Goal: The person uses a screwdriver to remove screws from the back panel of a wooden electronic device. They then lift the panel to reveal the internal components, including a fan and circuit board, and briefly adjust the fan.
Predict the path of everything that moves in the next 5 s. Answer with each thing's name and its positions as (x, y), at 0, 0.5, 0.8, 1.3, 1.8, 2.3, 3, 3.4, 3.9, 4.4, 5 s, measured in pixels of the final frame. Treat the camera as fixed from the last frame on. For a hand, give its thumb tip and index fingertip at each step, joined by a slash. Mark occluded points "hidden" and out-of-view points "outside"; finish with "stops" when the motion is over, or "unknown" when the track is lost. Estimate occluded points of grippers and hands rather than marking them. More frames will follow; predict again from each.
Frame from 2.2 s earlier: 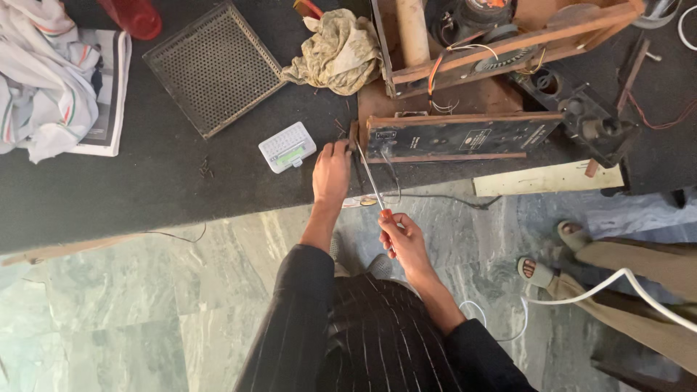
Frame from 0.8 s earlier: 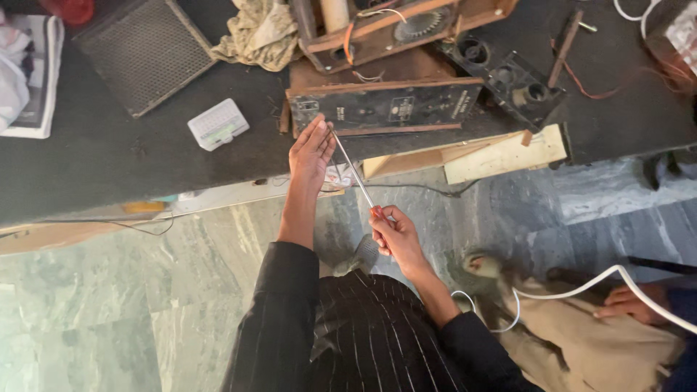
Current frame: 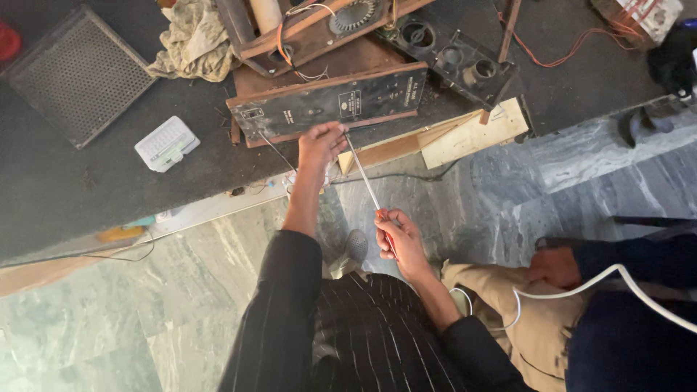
orange-handled screwdriver: (374, 199) (380, 190) (380, 186) (380, 182) stops
left hand: (339, 127)/(338, 124) (353, 130)/(352, 126) (353, 129)/(350, 126) (350, 126)/(349, 125) (348, 93)/(354, 62) (350, 91)/(357, 73) (349, 91)/(355, 72) (349, 90)/(356, 72) (346, 92)/(355, 72) stops
right hand: (379, 220)/(379, 220) (383, 212)/(387, 217) (383, 207)/(387, 211) (385, 199)/(384, 210) (380, 199)/(387, 202) (377, 198)/(385, 197) (385, 192)/(376, 201) (382, 193)/(377, 202) (385, 194)/(377, 202) (391, 189)/(378, 197) (380, 192)/(387, 194)

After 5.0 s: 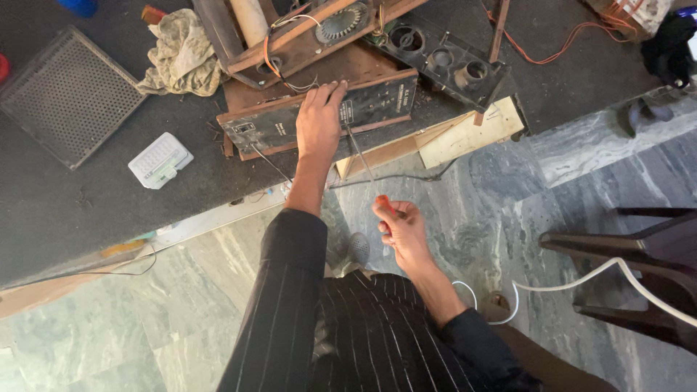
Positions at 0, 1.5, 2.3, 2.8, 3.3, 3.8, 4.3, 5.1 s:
left hand: (333, 106)/(343, 81) (333, 106)/(342, 79) (333, 108)/(343, 79) (332, 113)/(345, 80) (335, 108)/(345, 78) (336, 120)/(343, 80) (334, 117)/(341, 79) (332, 109)/(343, 80)
right hand: (377, 204)/(384, 205) (378, 198)/(390, 198) (386, 199)/(378, 205) (384, 191)/(379, 198) (384, 196)/(380, 199) (385, 190)/(379, 192) (384, 196)/(384, 198) (386, 197)/(382, 202)

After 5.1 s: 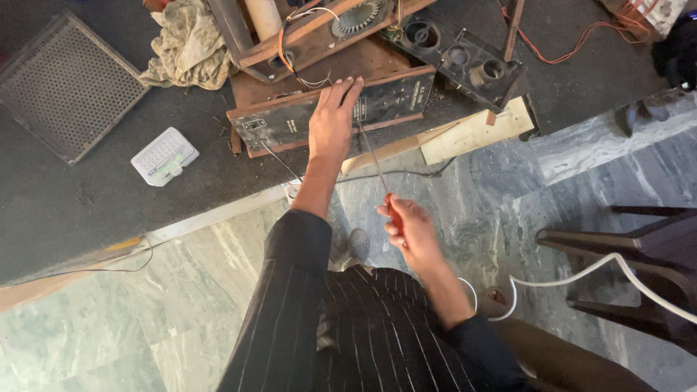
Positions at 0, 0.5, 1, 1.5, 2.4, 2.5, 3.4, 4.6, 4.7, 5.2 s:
orange-handled screwdriver: (386, 187) (387, 187) (387, 184) (388, 186) (377, 195) (375, 195) (283, 194) (280, 185) (283, 186) (339, 194)
left hand: (346, 108)/(359, 78) (347, 110)/(361, 78) (348, 107)/(361, 78) (347, 109)/(363, 75) (348, 105)/(360, 76) (345, 110)/(359, 81) (226, 149)/(220, 129) (226, 128)/(229, 123) (226, 130)/(229, 125) (278, 128)/(284, 125)
right hand: (397, 201)/(392, 205) (398, 196)/(390, 198) (391, 196)/(391, 197) (395, 197)/(392, 199) (378, 217)/(386, 217) (372, 217)/(382, 217) (294, 222)/(305, 218) (290, 216)/(297, 210) (296, 220)/(301, 212) (350, 228)/(348, 219)

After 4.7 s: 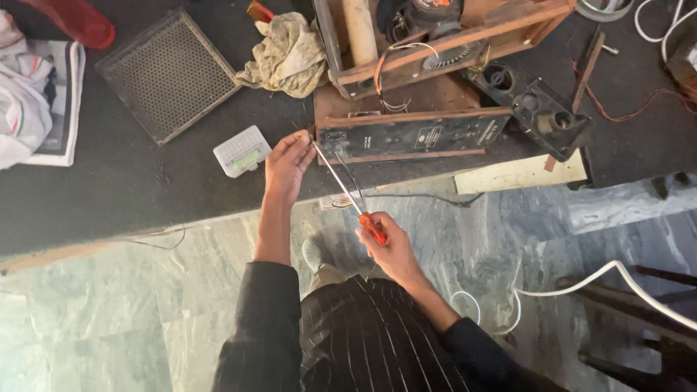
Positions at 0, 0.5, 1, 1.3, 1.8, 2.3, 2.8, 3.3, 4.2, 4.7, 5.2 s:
orange-handled screwdriver: (351, 198) (401, 213) (458, 227) (469, 235) (471, 228) stops
left hand: (303, 139)/(305, 134) (357, 144)/(360, 142) (442, 152)/(438, 154) (455, 161)/(451, 164) (444, 161)/(443, 161) stops
right hand: (359, 231)/(363, 224) (408, 247)/(405, 238) (459, 260)/(454, 250) (467, 263)/(462, 253) (473, 246)/(460, 245) (470, 249)/(460, 247) (471, 248)/(461, 247) stops

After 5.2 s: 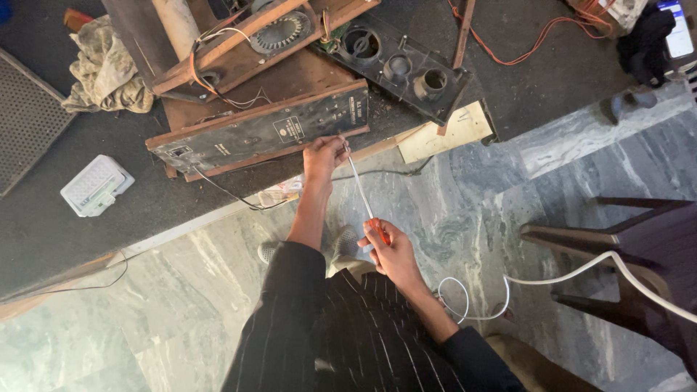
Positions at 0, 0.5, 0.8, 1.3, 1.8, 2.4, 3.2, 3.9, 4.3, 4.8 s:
left hand: (340, 140)/(342, 139) (330, 130)/(323, 131) (335, 111)/(332, 84) stops
right hand: (368, 226)/(364, 228) (368, 227)/(380, 225) (379, 217)/(368, 226) (372, 210)/(367, 217) (371, 212)/(367, 217) (365, 219)/(370, 216) (382, 207)/(370, 215) (367, 212)/(370, 213) (363, 216)/(374, 213) (378, 209)/(367, 217)

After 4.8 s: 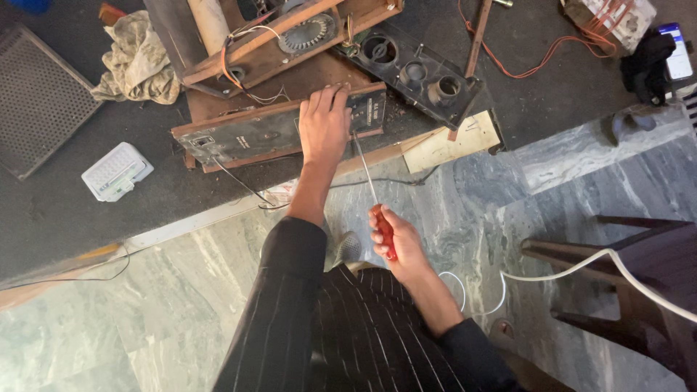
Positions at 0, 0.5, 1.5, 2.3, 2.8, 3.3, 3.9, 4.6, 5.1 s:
orange-handled screwdriver: (374, 197) (372, 208) (267, 218) (240, 210) (237, 202) (246, 207) (321, 223) (377, 220) (377, 219)
left hand: (347, 111)/(346, 84) (349, 148)/(347, 137) (212, 162)/(219, 159) (204, 153)/(203, 147) (201, 141)/(204, 136) (184, 140)/(195, 140) (258, 141)/(268, 142) (349, 139)/(350, 143) (355, 142)/(361, 143)
right hand: (387, 208)/(375, 217) (364, 232)/(368, 236) (273, 241)/(277, 242) (244, 232)/(250, 229) (243, 228)/(246, 223) (258, 236)/(257, 229) (332, 249)/(323, 240) (386, 248)/(375, 240) (380, 243)/(373, 238)

